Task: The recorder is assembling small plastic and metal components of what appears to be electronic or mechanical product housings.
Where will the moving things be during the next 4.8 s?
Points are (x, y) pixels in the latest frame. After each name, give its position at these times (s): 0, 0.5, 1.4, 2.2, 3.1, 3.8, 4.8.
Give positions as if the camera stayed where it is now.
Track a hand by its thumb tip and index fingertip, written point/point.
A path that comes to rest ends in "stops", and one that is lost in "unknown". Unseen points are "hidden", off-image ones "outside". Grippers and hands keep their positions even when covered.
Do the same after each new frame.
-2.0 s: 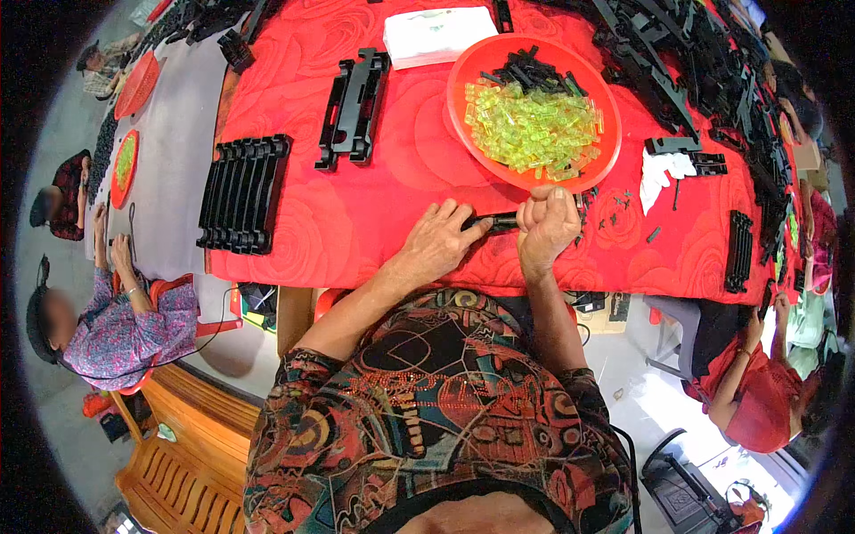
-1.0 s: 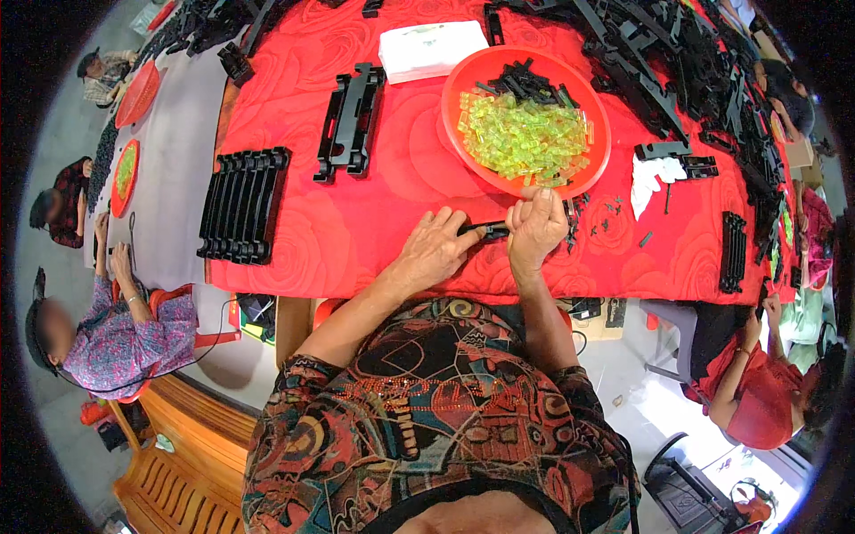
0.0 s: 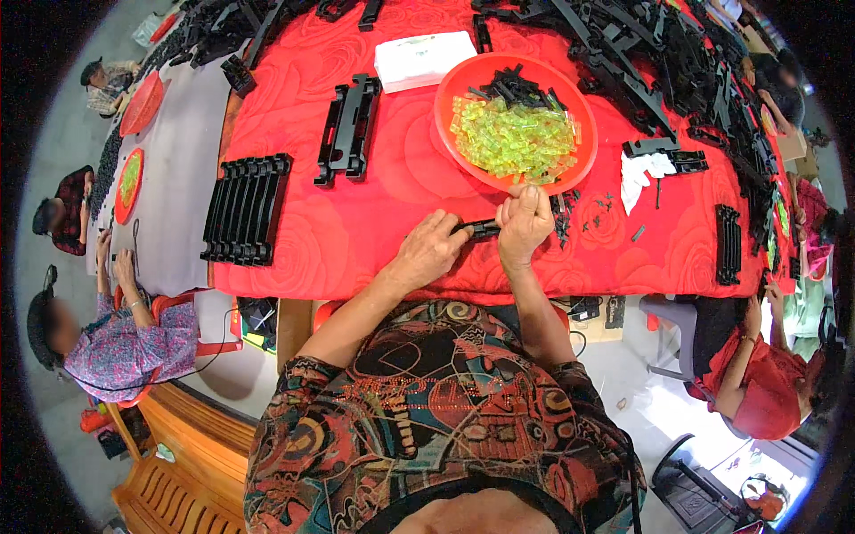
right hand: (534, 186)/(513, 192) (529, 193)/(508, 199) (551, 191)/(531, 194) (544, 191)/(523, 193) (549, 193)/(528, 193) (547, 190)/(524, 192) (528, 191)/(509, 192)

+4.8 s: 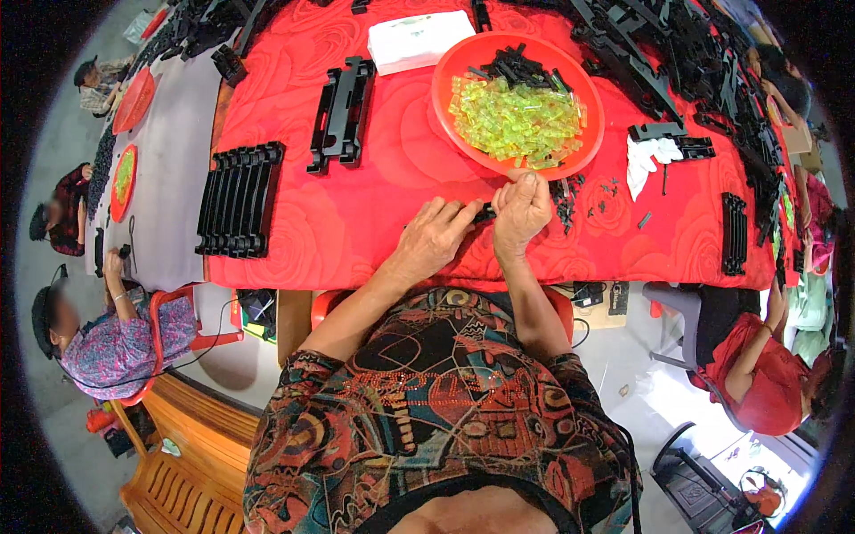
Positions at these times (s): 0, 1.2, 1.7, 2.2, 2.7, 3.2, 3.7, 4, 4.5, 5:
black plastic housing: (482, 214) (479, 215) (482, 210) (479, 213) (480, 211) (480, 216) (481, 217) (482, 218) (478, 221) (451, 229)
left hand: (468, 227)/(477, 201) (466, 228)/(476, 203) (470, 225)/(470, 203) (469, 229)/(467, 217) (466, 229)/(476, 211) (468, 232)/(477, 216) (467, 234)/(477, 218) (468, 234)/(479, 218) (467, 232)/(457, 231) (444, 247)/(435, 240)
right hand: (531, 174)/(511, 174) (520, 178)/(501, 179) (533, 168)/(514, 170) (565, 178)/(546, 180) (558, 171)/(539, 175) (552, 176)/(534, 179) (548, 173)/(531, 176) (544, 173)/(527, 175) (548, 172)/(531, 177) (568, 188)/(555, 192)

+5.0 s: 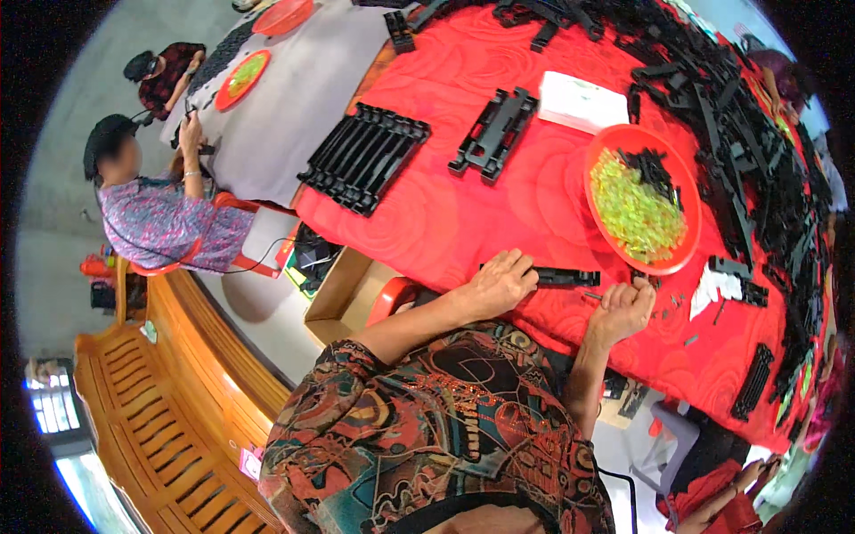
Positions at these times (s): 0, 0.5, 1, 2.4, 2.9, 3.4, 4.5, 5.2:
black plastic housing: (542, 276) (503, 268) (405, 164) stops
black plastic housing: (513, 138) (513, 138) (513, 138) (514, 134) (509, 156) (503, 187) (551, 256) (550, 255)
slim metal hand tool: (604, 299) (584, 296) (579, 295) (575, 294) (574, 294) (574, 293) (586, 300) (586, 299)
left hand: (528, 289)/(524, 280) (486, 281)/(477, 273) (403, 187)/(395, 185) (492, 165)/(482, 155) (485, 188)/(477, 170) (480, 220)/(474, 197) (510, 251)/(526, 232) (582, 194)/(588, 187)
right hand: (649, 285)/(638, 283) (631, 275)/(621, 271) (620, 269)/(610, 268) (612, 265)/(601, 267) unknown

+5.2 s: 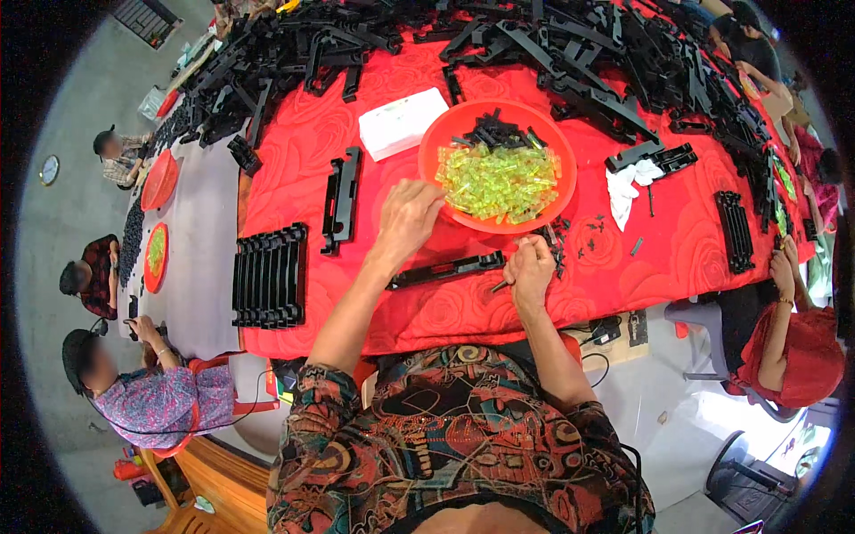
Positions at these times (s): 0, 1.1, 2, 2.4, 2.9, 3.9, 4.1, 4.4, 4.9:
left hand: (438, 203)/(439, 193) (490, 169)/(499, 165) (427, 274)/(426, 268) (435, 269)/(434, 263) (438, 271)/(433, 263) (436, 282)/(434, 271) (433, 284)/(432, 275) (432, 287)/(432, 276) (446, 294)/(434, 278)

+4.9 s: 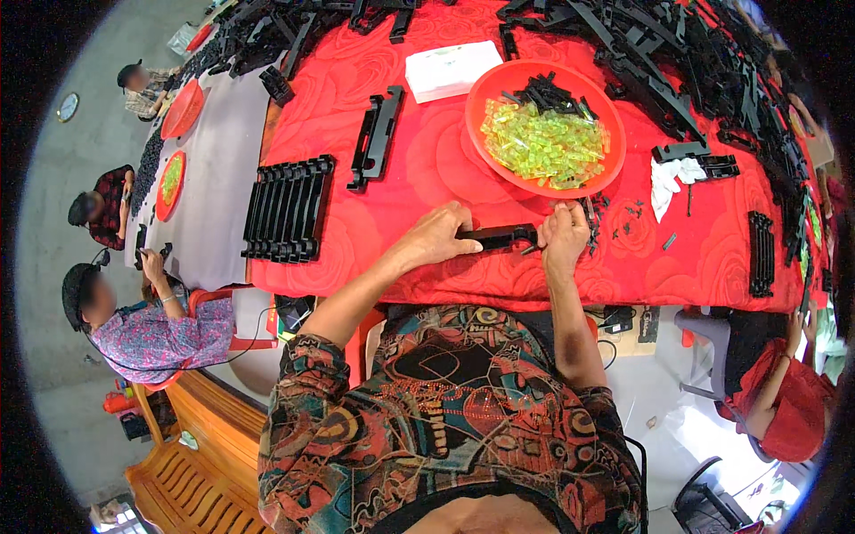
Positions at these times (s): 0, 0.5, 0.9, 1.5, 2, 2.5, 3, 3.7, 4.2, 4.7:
black plastic housing: (478, 239) (480, 240) (477, 241) (477, 241) (477, 237) (474, 217) (479, 236) stops
left hand: (474, 250)/(463, 231) (483, 242)/(483, 228) (486, 215)/(475, 224) (441, 202)/(441, 186) (456, 242)/(464, 234) (451, 211)/(455, 202) (456, 256)/(464, 245) (462, 236)/(464, 230) (469, 235)/(467, 229) (470, 241)/(459, 232)

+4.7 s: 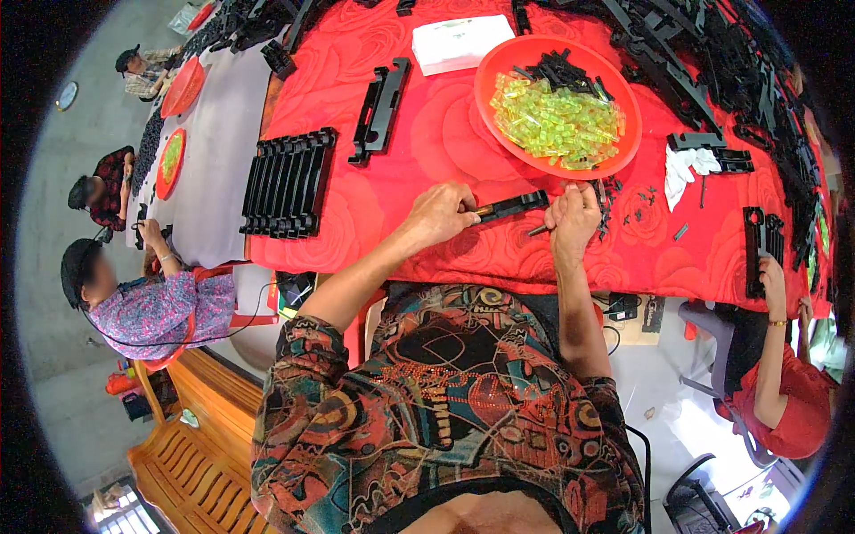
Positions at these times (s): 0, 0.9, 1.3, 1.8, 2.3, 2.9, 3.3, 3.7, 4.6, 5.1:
black plastic housing: (489, 212) (503, 214) (500, 219) (495, 233) (493, 231) (495, 224) (489, 216) (482, 206) (479, 209) (494, 225)
slim metal hand tool: (544, 228) (506, 258) (508, 260) (506, 265) (504, 266) (506, 263) (511, 263) (536, 240) (537, 240) (532, 232)
small yellow-green vial: (481, 211) (495, 219) (494, 223) (488, 239) (487, 233) (488, 226) (483, 215) (478, 204) (477, 206) (496, 219)
left hand: (475, 219)/(464, 210) (487, 228)/(479, 224) (490, 235)/(485, 229) (486, 248)/(486, 240) (482, 247)/(480, 241) (484, 238)/(479, 236) (471, 224)/(465, 224) (470, 208)/(464, 204) (459, 225)/(466, 211) (479, 234)/(483, 221)
right hand: (572, 183)/(570, 191) (506, 202)/(511, 193) (501, 204)/(501, 202) (497, 209)/(493, 213) (497, 210)/(491, 210) (498, 208)/(499, 208) (507, 204)/(507, 208) (560, 193)/(556, 188) (565, 190)/(549, 196) (584, 197)/(552, 207)

